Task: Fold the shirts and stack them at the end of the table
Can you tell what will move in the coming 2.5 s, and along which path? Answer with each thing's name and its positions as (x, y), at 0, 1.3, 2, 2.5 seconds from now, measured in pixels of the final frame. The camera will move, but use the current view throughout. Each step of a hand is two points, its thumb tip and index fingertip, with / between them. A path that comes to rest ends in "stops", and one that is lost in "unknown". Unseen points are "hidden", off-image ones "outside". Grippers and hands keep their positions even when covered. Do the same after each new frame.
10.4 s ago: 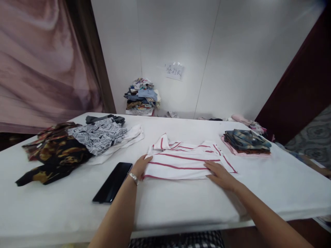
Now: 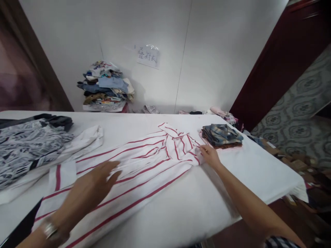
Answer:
white shirt with red stripes: (142, 165) (144, 166) (137, 175) (137, 176)
left hand: (127, 166)/(129, 158) (133, 189)/(140, 182) (87, 221)/(106, 208) (71, 241)/(89, 223)
right hand: (200, 148)/(197, 148) (196, 158)/(196, 158) (206, 156)/(204, 156) (204, 158)/(203, 158)

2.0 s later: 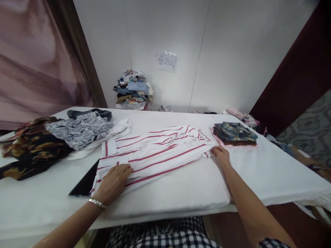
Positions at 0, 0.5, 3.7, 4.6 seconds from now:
left hand: (124, 176)/(134, 173) (116, 185)/(124, 179) (135, 166)/(138, 159) (134, 153)/(134, 148)

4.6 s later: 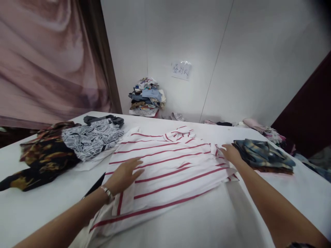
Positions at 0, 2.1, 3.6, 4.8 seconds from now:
white shirt with red stripes: (165, 167) (172, 179) (167, 180) hidden
left hand: (143, 170)/(143, 163) (145, 181)/(148, 177) (129, 167)/(132, 161) (137, 168)/(136, 160)
right hand: (221, 149)/(221, 146) (240, 147)/(236, 145) (203, 146)/(202, 145) unknown

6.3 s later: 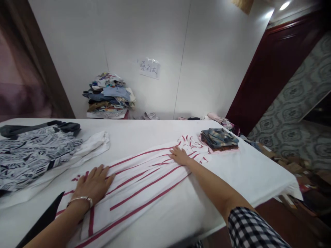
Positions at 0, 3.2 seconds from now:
white shirt with red stripes: (142, 179) (175, 166)
right hand: (171, 153)/(170, 148) (164, 159)/(162, 154)

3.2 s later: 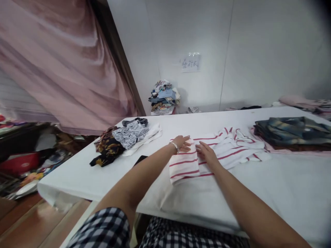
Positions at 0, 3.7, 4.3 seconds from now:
white shirt with red stripes: (212, 154) (193, 154) (204, 153)
right hand: (199, 145)/(198, 141) (183, 149)/(183, 145) (204, 154)/(202, 144)

